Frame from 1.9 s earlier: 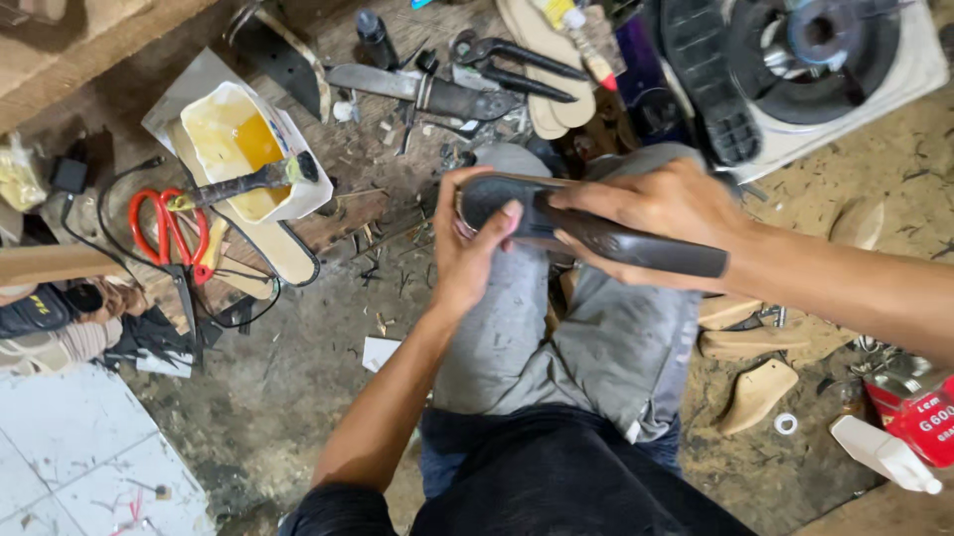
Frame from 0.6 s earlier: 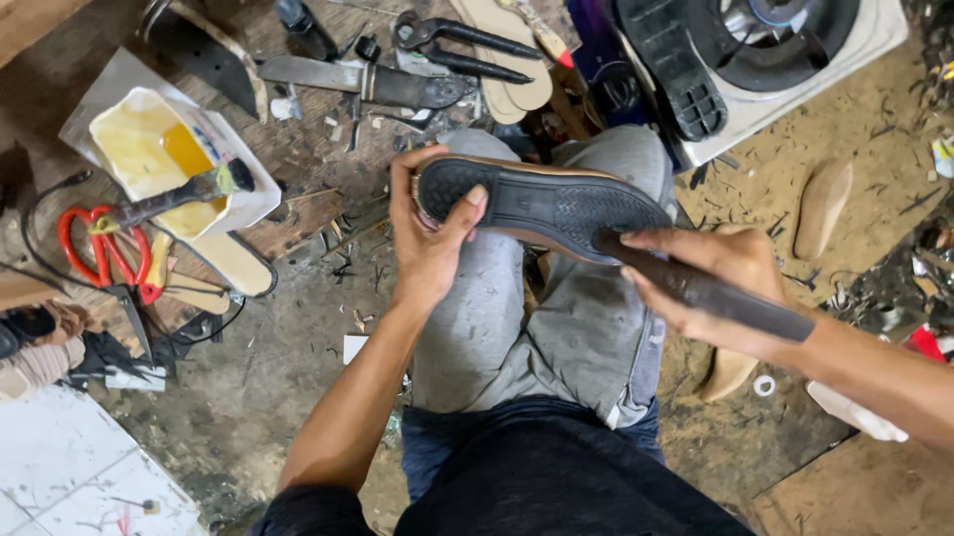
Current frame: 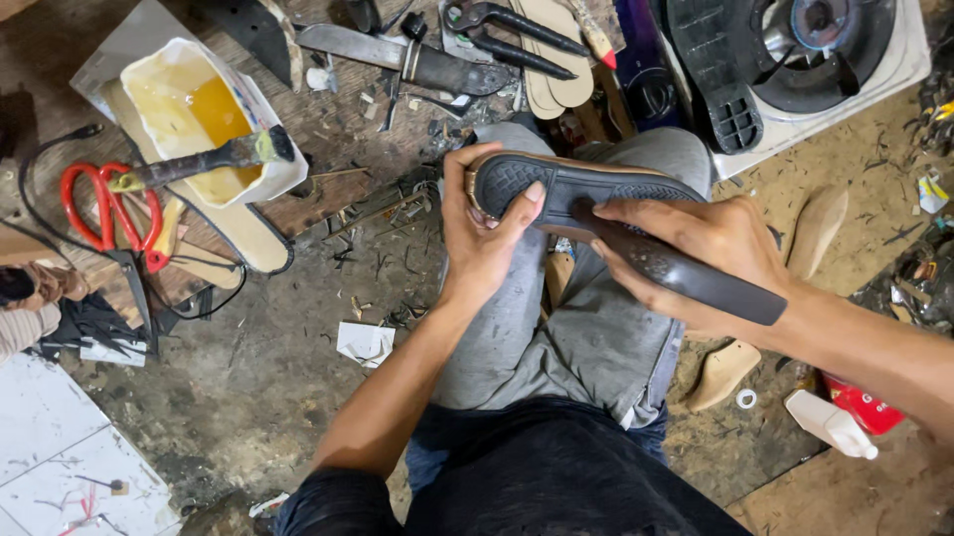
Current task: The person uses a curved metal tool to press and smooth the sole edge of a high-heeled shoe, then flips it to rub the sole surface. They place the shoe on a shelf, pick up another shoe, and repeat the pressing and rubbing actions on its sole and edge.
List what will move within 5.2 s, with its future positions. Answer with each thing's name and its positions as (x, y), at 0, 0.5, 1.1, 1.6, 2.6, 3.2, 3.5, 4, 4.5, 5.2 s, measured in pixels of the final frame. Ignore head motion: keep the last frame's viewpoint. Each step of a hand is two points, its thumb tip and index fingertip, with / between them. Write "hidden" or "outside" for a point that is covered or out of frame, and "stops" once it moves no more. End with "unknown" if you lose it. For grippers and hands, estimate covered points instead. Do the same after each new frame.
curved metal cobbler's hammer with black handle: (678, 271) (639, 225) (761, 287) (728, 283) (888, 485) (710, 248) (709, 229) (872, 281) (675, 244) (594, 245)
bronze shoe with black sole: (581, 197) (532, 191) (575, 211) (586, 213) (575, 186) (571, 189) (568, 186) (584, 193) (567, 183) (597, 184)
left hand: (539, 188)/(500, 148) (517, 186)/(489, 148) (505, 194)/(473, 155) (535, 201)/(499, 162) (503, 184)/(471, 152) (500, 184)/(470, 147) (497, 183)/(465, 147) (532, 224)/(487, 133) (547, 221)/(503, 137) (544, 212)/(501, 129)
right hand: (607, 251)/(603, 209) (582, 252)/(583, 218) (706, 266)/(709, 236) (654, 252)/(653, 215) outside/(817, 423) (682, 277)/(668, 283) (695, 272)/(679, 281) (845, 331)/(801, 314) (631, 282)/(637, 249) (589, 277)/(601, 256)

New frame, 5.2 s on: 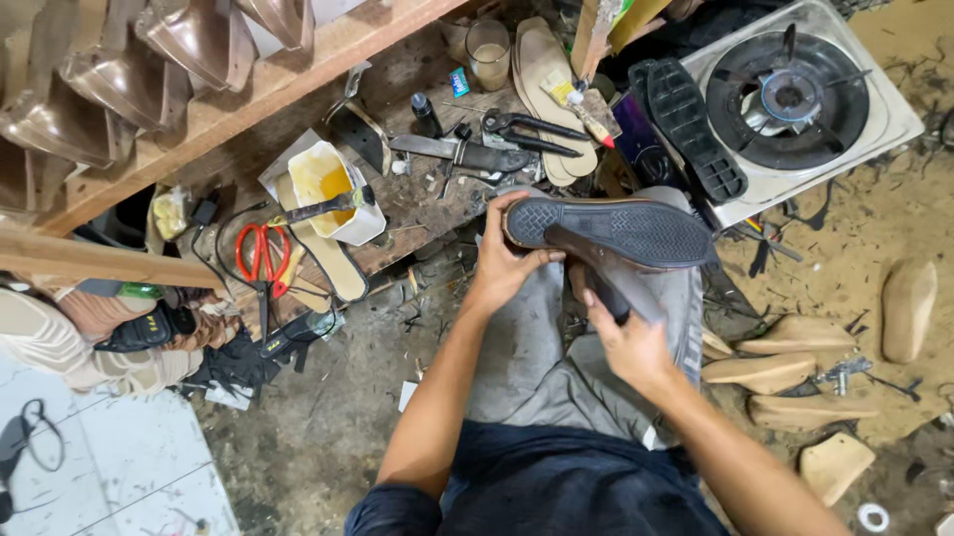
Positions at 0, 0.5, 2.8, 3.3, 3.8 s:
curved metal cobbler's hammer with black handle: (604, 275) (629, 289) hidden hidden (645, 469)
right hand: (593, 294)/(602, 277) (607, 327)/(610, 328) unknown

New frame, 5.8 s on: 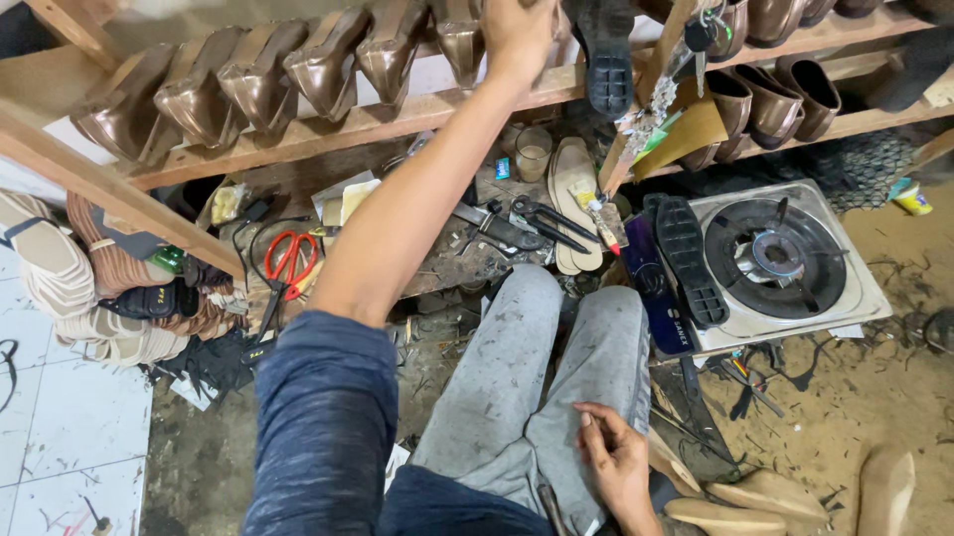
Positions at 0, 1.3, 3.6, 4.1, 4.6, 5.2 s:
bronze shoe on wooden last: (534, 18) (521, 272) (508, 273) (517, 275) (524, 281) (526, 299)
black rubber sole: (605, 54) (605, 54) (829, 242) (866, 262) (804, 266) (705, 273)
left hand: outside (524, 247)/(518, 212) (516, 250)/(504, 213) (524, 259)/(511, 221) (531, 270)/(519, 233) (524, 291)/(518, 230)
right hand: (585, 418)/(577, 406) (595, 323)/(602, 292) (803, 208)/(832, 191) (845, 293)/(906, 250) unknown

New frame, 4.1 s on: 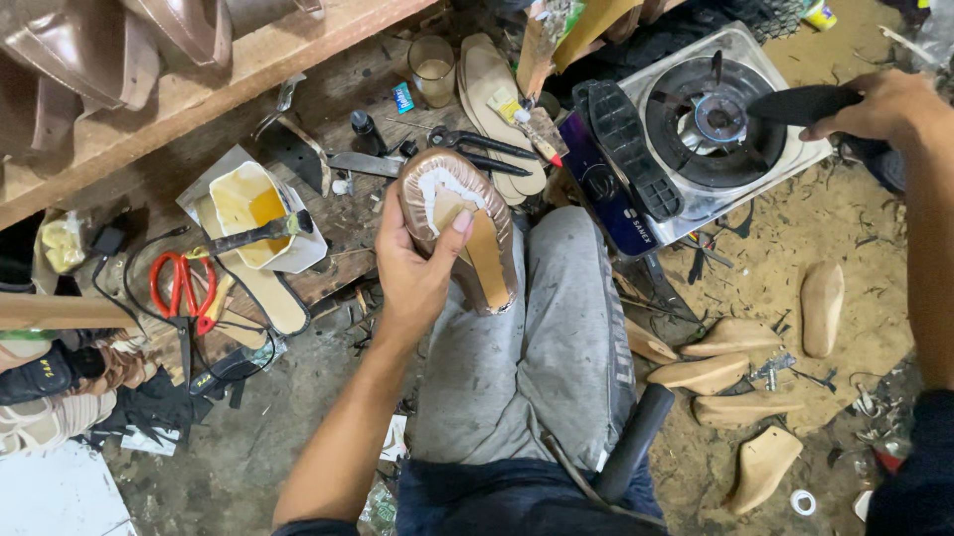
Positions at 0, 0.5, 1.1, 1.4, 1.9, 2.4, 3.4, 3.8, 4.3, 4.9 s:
bronze shoe on wooden last: (459, 226) (471, 227) (471, 262) (473, 269) (479, 271) (485, 263) (468, 309) (463, 315) (420, 318) (413, 307)
black rubber sole: (812, 107) (763, 133) (678, 177) (549, 288) (505, 305) (502, 305) (476, 348) (473, 353) (430, 346) (420, 327)
left hand: (465, 217)/(436, 173) (477, 226)/(449, 186) (477, 259)/(448, 188) (450, 258)/(458, 198) (500, 267)/(473, 212) (492, 265)/(475, 216) (469, 321)/(463, 271) (463, 310)/(458, 279) (375, 289)/(378, 262) (396, 298)/(367, 254)

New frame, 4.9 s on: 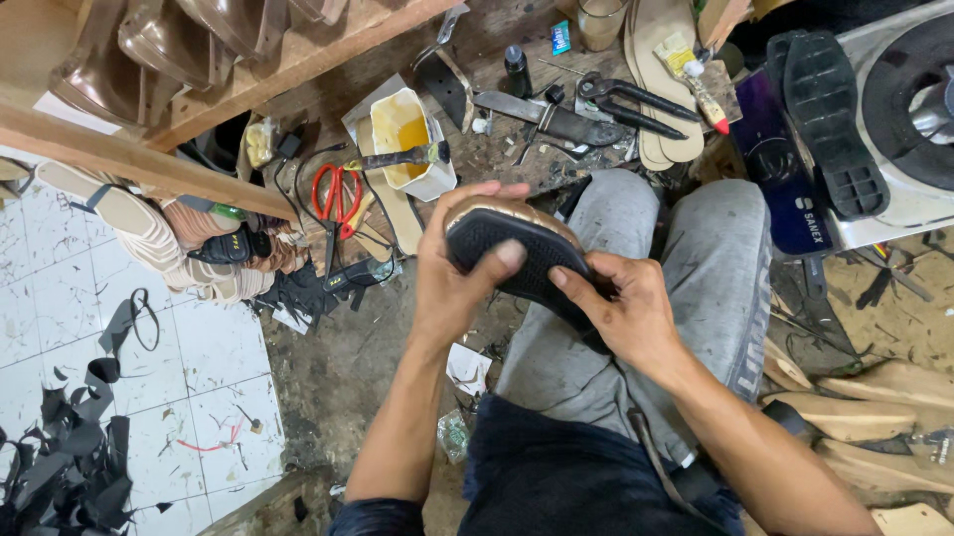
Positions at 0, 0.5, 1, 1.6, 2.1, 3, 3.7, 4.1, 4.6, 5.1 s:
bronze shoe on wooden last: (525, 253) (521, 247) (562, 257) (649, 333) (646, 345) (645, 339) (643, 355) (698, 298) (675, 266) (661, 255)
black rubber sole: (529, 271) (524, 264) (566, 275) (664, 371) (639, 379) (636, 371) (633, 395) (694, 334) (664, 310) (657, 291)
left hand: (512, 239)/(494, 191) (518, 242)/(485, 189) (543, 256)/(508, 215) (618, 417)/(592, 360) (632, 339)/(629, 314) (632, 328)/(624, 308) (669, 371)/(665, 286) (726, 354)/(711, 263) (681, 330)/(698, 263) (651, 304)/(649, 258)
right hand: (557, 276)/(572, 286) (555, 271)/(565, 275) (625, 316)/(624, 302) (682, 355)/(731, 312) (654, 376)/(693, 333) (664, 363)/(684, 343) (658, 394)/(719, 281) (698, 342)/(782, 304) (675, 313)/(705, 294) (647, 299)/(703, 255)

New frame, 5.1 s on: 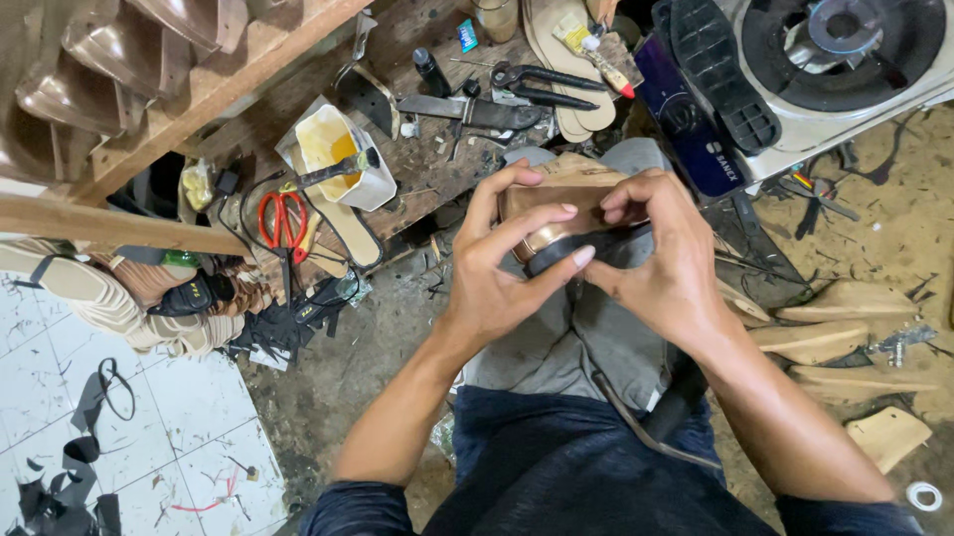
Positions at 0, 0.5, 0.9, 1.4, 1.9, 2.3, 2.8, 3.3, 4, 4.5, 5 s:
bronze shoe on wooden last: (581, 211) (571, 217) (582, 218) (581, 216) (582, 219) (577, 216) (580, 218) (579, 215) (577, 228) stops
black rubber sole: (584, 246) (571, 247) (578, 255) (577, 252) (578, 249) (576, 244) (578, 248) (580, 244) (603, 246) (617, 249) (613, 247)
left hand: (581, 258)/(568, 216) (543, 270)/(524, 211) (555, 272)/(535, 214) (554, 256)/(538, 220) (546, 258)/(529, 215) (549, 250)/(530, 219) (566, 257)/(553, 212) (574, 250)/(559, 215) (607, 254)/(600, 204) (626, 258)/(621, 201) (638, 252)/(632, 203)
right hand: (581, 256)/(617, 204) (558, 273)/(565, 234) (555, 275)/(555, 246) (553, 270)/(557, 233) (566, 264)/(580, 242) (563, 256)/(578, 232) (597, 254)/(601, 234) (592, 252)/(602, 229) (628, 252)/(633, 232) (656, 248)/(660, 229) (659, 246)/(667, 221)

